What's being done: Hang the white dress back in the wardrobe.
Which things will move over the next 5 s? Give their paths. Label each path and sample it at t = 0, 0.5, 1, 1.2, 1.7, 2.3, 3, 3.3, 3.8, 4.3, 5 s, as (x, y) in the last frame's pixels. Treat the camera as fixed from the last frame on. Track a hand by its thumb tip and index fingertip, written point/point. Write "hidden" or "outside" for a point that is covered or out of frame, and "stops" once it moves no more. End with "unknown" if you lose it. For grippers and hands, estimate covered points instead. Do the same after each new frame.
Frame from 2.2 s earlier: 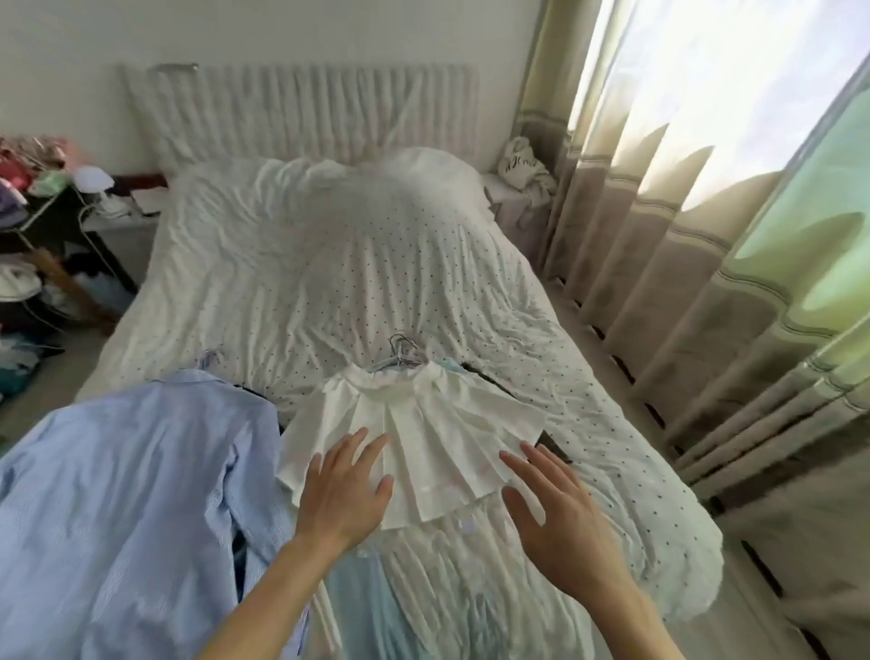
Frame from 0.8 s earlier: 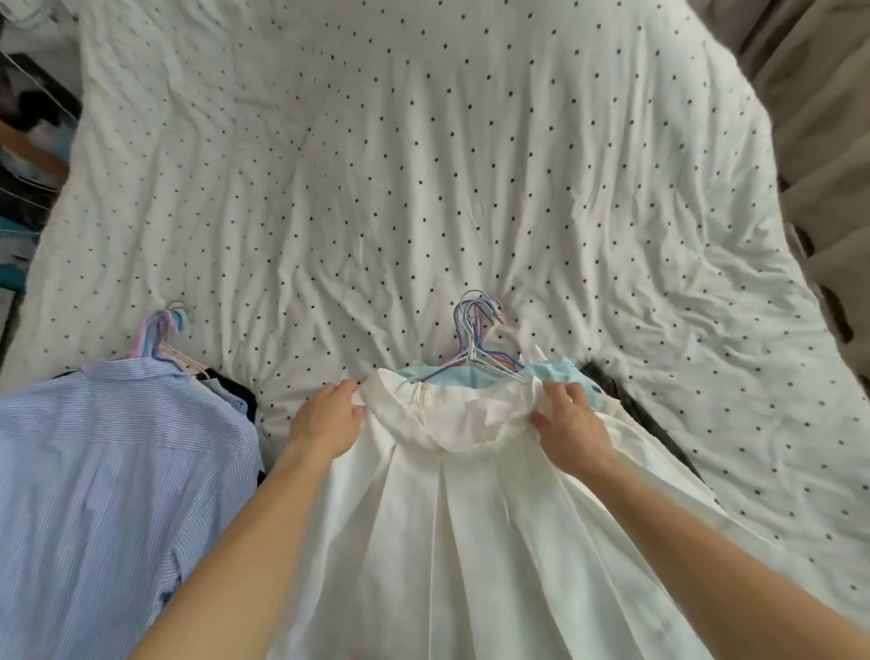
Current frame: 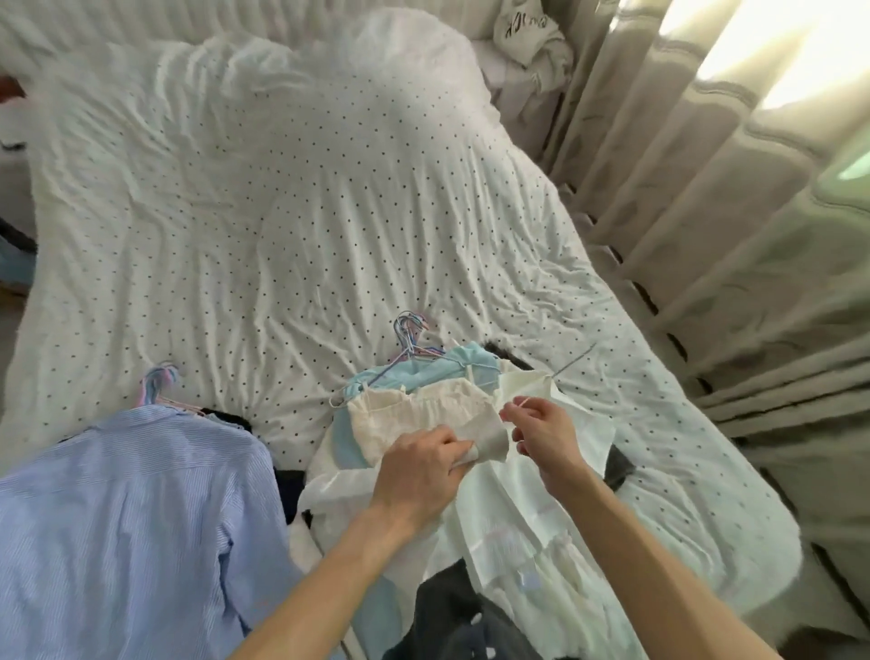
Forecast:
white pleated skirt on a hanger: (483, 497) (849, 596) outside outside hidden hidden hidden hidden hidden hidden outside
left hand: (477, 460)/(471, 456) (846, 528)/(840, 465) unknown
right hand: (505, 406)/(507, 410) outside unknown

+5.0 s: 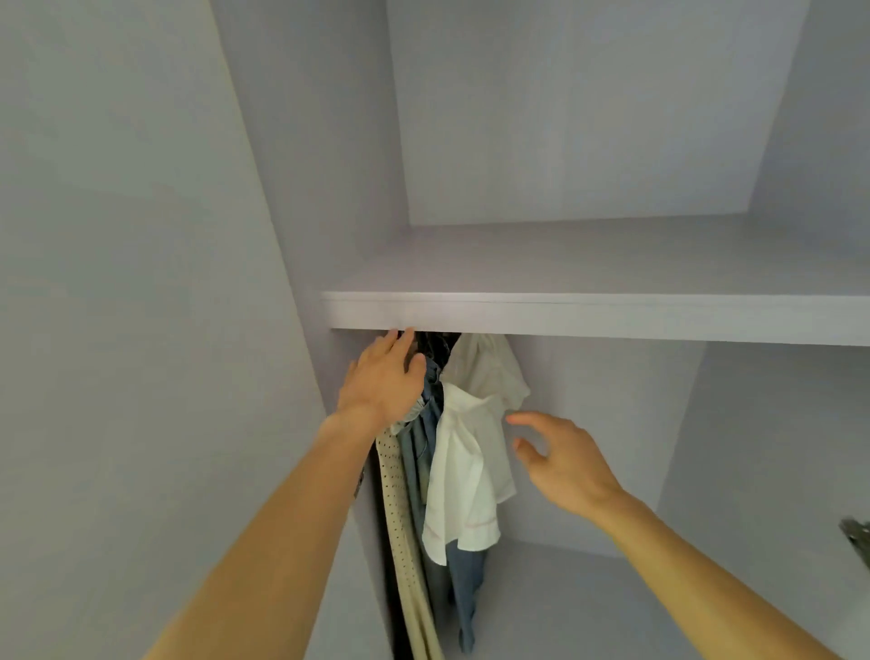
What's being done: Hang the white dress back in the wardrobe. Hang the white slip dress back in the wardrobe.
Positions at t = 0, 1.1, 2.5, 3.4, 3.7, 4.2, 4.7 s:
left hand: (418, 354)/(408, 321) outside unknown
right hand: (519, 436)/(505, 412) outside unknown

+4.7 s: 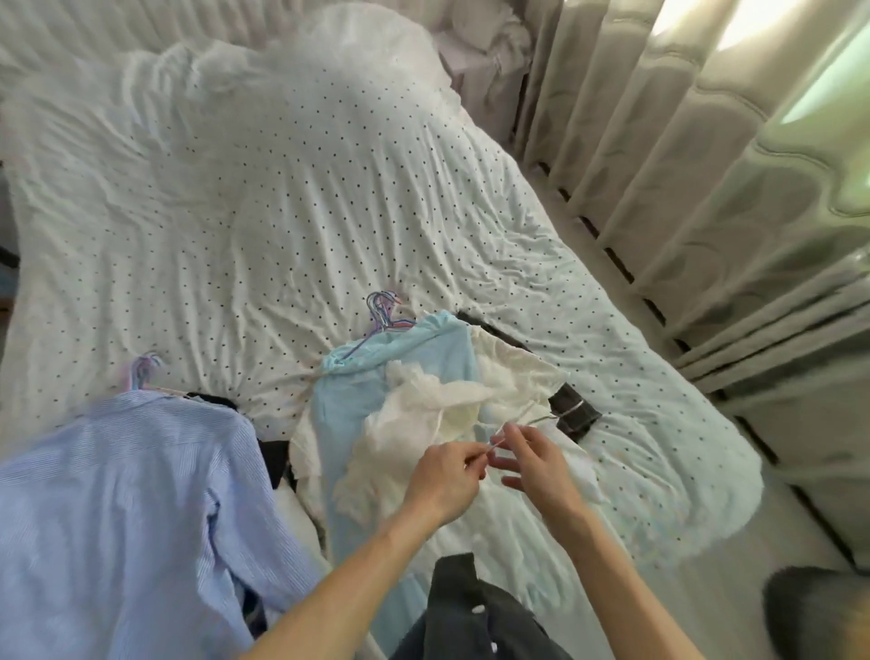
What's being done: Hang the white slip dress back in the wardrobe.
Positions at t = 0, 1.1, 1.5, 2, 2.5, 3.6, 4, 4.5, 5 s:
white slip dress on a hanger: (415, 442) outside outside hidden hidden hidden outside outside hidden
left hand: (486, 451)/(495, 453) outside unknown

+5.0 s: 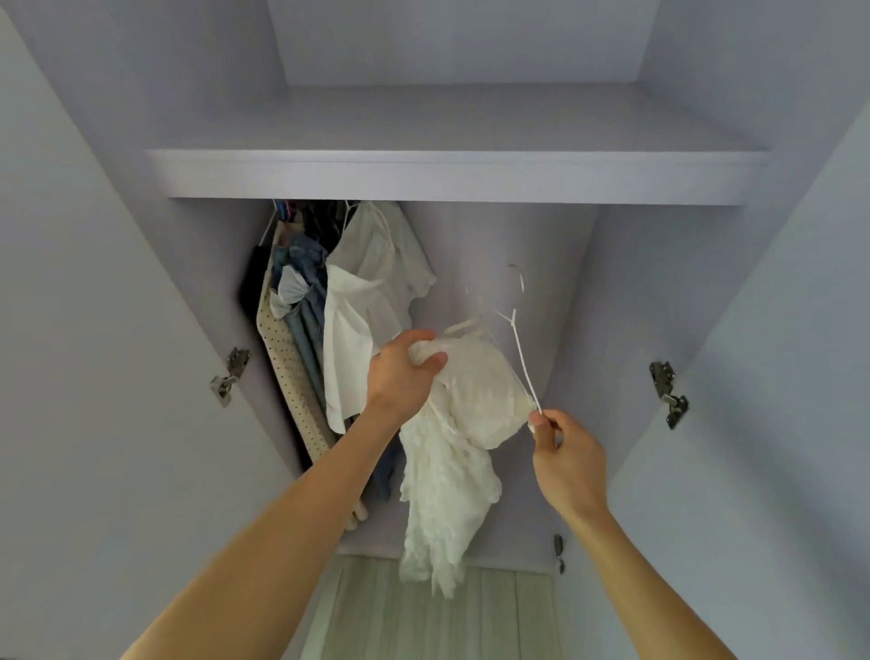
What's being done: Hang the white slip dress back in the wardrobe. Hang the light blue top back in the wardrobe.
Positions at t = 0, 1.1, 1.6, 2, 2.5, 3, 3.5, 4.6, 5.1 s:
white slip dress on a hanger: (451, 442) (446, 344) (474, 344) (480, 354) (466, 352) (461, 348) (442, 365) hidden hidden
left hand: (442, 349)/(432, 329) (464, 276)/(464, 261) (490, 290)/(491, 278) (480, 308)/(489, 302) (500, 252)/(501, 245) (485, 253)/(487, 251) (406, 369)/(413, 344) outside unknown
right hand: (540, 415)/(528, 420) (502, 257)/(500, 259) (518, 262)/(516, 270) (509, 269)/(504, 278) (498, 269)/(495, 287) (481, 298)/(503, 277) (460, 399)/(469, 376) outside unknown

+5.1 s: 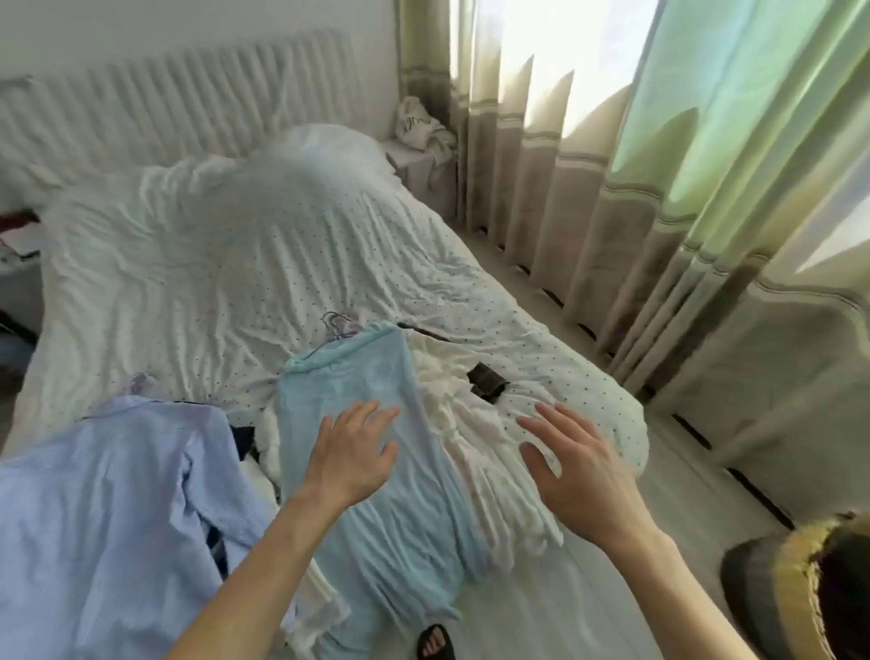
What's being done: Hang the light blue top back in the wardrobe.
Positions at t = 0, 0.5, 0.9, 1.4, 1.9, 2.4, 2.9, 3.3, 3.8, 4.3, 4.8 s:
long light blue top on a hanger: (381, 497) (381, 497) (381, 497) (381, 497) (361, 408) (364, 406) (358, 388) (371, 411) (447, 428) (725, 623) outside
left hand: (393, 437)/(396, 405) (303, 393)/(300, 372) (317, 366)/(313, 358) (321, 366)/(305, 344) (317, 353)/(311, 351) (328, 345)/(326, 347) (338, 331)/(333, 333) (373, 336)/(370, 333) (498, 317)/(496, 319) outside unknown
right hand: (524, 447)/(516, 418) (411, 381)/(406, 362) (410, 346)/(410, 335) (418, 368)/(418, 354) (417, 370)/(417, 355) (417, 371)/(418, 357) (413, 347)/(415, 351) (389, 287)/(398, 292) (539, 233)/(518, 260) outside unknown

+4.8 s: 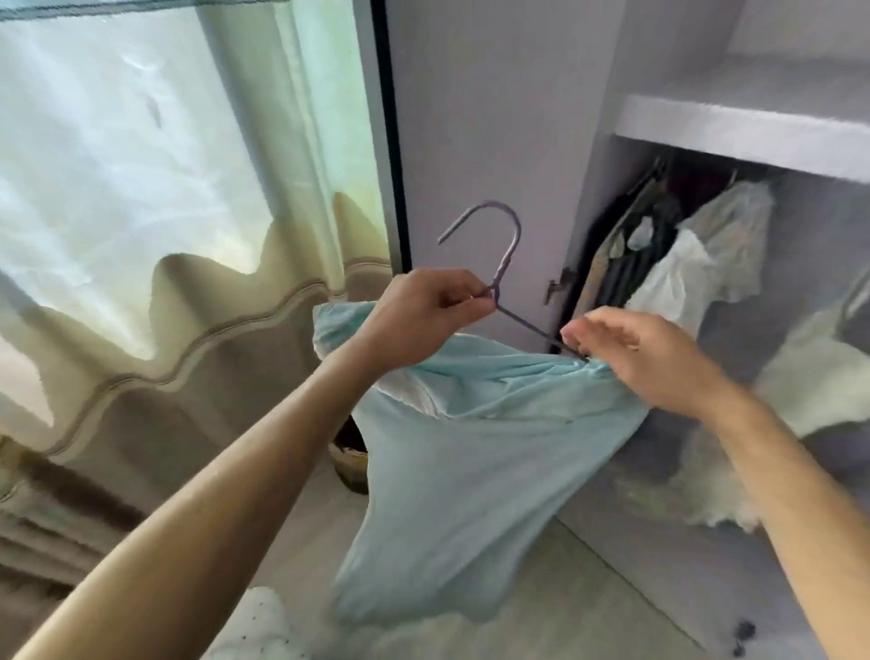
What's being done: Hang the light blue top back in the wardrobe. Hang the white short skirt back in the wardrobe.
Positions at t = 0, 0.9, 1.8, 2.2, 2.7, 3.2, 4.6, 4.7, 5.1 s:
long light blue top on a hanger: (455, 469) (732, 503) (741, 418) (738, 354) (729, 343) (754, 369) (765, 363) stops
left hand: (493, 303)/(490, 310) (849, 290)/(852, 293) (777, 163)/(806, 102) (788, 152)/(803, 101) (783, 152)/(800, 103) (788, 150)/(801, 104) (588, 412)/(603, 382) (564, 421)/(577, 390) (485, 445)/(485, 416)
right hand: (570, 317)/(560, 337) (847, 468)/outside (817, 339)/(811, 338) (804, 286)/(801, 282) (789, 293)/(790, 292) outside (711, 448)/(715, 426) (665, 457)/(668, 441) (548, 429)/(541, 420)

